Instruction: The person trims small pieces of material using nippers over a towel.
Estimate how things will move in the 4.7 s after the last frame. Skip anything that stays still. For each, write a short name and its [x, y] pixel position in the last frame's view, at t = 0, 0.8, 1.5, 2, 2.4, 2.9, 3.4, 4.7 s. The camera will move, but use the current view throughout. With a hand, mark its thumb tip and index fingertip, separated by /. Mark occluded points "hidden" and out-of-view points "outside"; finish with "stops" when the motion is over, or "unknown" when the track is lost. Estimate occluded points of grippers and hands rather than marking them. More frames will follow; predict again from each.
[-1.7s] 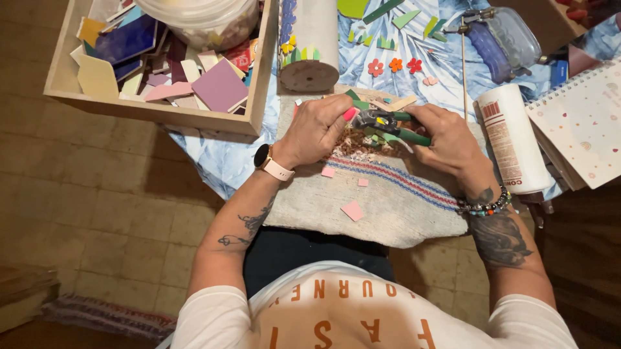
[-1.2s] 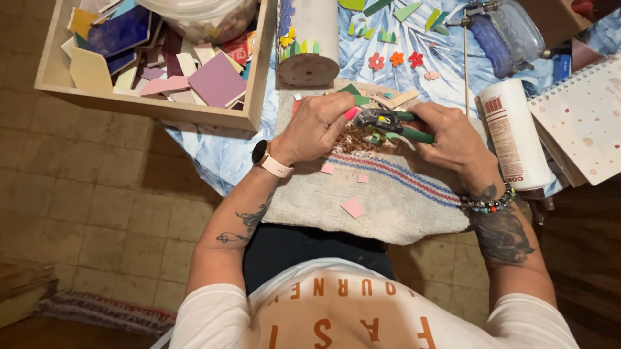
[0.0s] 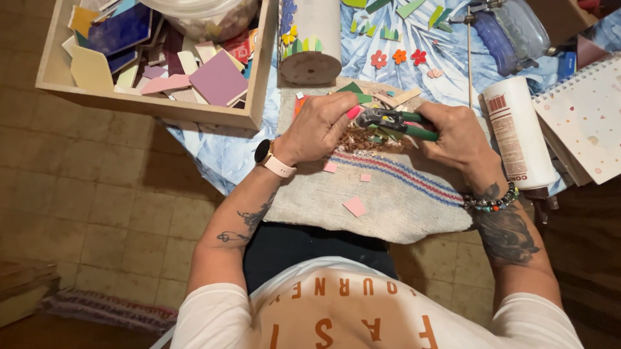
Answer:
left hand: [354, 111]/[364, 112] [353, 118]/[358, 124] [353, 104]/[352, 113] stops
right hand: [412, 130]/[417, 123] [410, 136]/[408, 118] [409, 132]/[405, 110] stops

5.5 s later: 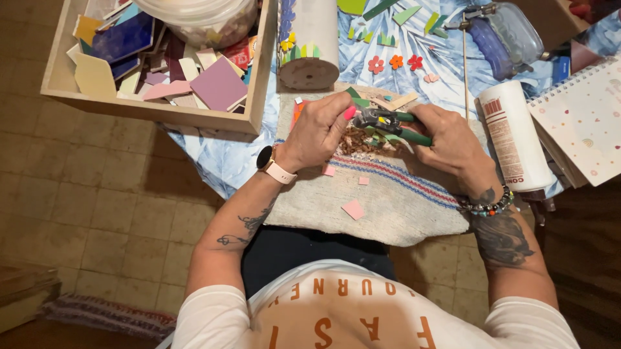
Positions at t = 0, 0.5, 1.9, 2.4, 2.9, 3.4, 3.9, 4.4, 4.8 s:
left hand: [350, 110]/[353, 118] [349, 115]/[359, 111] [350, 110]/[351, 118] [349, 111]/[354, 117] [344, 117]/[360, 111] [345, 120]/[359, 113] [347, 122]/[360, 116] [353, 111]/[353, 117] [350, 110]/[351, 118]
right hand: [405, 132]/[406, 120] [406, 142]/[404, 116] [405, 137]/[402, 113] [404, 134]/[405, 123] [405, 145]/[401, 119] [404, 146]/[399, 118] [403, 144]/[401, 122] [408, 139]/[403, 117] [406, 137]/[402, 115]

